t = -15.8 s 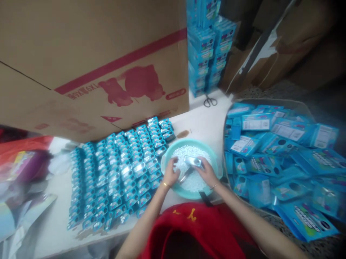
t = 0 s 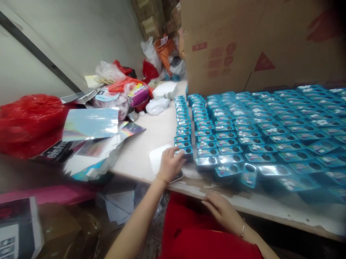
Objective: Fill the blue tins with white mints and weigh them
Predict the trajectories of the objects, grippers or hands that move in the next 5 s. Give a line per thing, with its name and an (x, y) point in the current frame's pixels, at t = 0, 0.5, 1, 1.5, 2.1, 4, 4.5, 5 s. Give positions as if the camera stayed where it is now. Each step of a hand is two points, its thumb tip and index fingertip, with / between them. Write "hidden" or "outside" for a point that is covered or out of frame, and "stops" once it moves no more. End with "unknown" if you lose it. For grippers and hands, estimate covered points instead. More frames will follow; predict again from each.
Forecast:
blue mint tin: (185, 154) (185, 147) (162, 155) (164, 158) stops
left hand: (184, 160)/(184, 154) (185, 151)/(184, 152) (164, 155)/(163, 152) (153, 175)/(157, 171) (153, 175)/(154, 170) unknown
right hand: (204, 202)/(206, 208) (207, 199)/(208, 205) (200, 199)/(198, 201) (180, 182)/(180, 177) (189, 190)/(187, 181) unknown

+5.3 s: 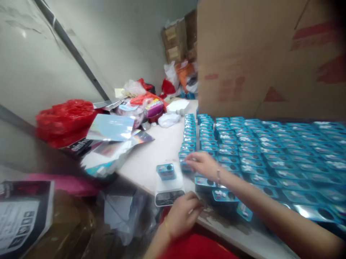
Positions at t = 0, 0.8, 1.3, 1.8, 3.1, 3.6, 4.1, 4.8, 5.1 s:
blue mint tin: (166, 171) (166, 171) (166, 171) (166, 171) (166, 169) (173, 132) stops
blue mint tin: (187, 164) (187, 164) (187, 164) (187, 164) (187, 164) (187, 164) (189, 160) (173, 171) (178, 177)
left hand: (202, 209)/(207, 211) (181, 211)/(184, 214) (154, 180)/(154, 183) (153, 183)/(153, 186) (163, 168)/(166, 161) (171, 133)/(173, 128) (189, 160)/(189, 155) (173, 172)/(172, 173) (159, 170)/(158, 165)
right hand: (187, 162)/(184, 165) (181, 193)/(180, 197) (191, 209)/(193, 217) (167, 171)/(169, 170) (200, 207)/(199, 221) unknown

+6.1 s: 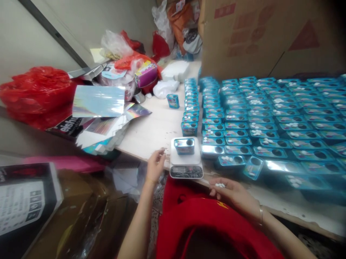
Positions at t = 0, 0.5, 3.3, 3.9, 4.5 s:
left hand: (165, 155)/(165, 151) (180, 152)/(182, 143) (177, 149)/(178, 151) (172, 157)/(175, 158) (170, 156)/(173, 157)
right hand: (212, 185)/(210, 185) (188, 138)/(187, 139) (295, 107)/(283, 113) (188, 141)/(184, 139) (185, 132)/(188, 135)

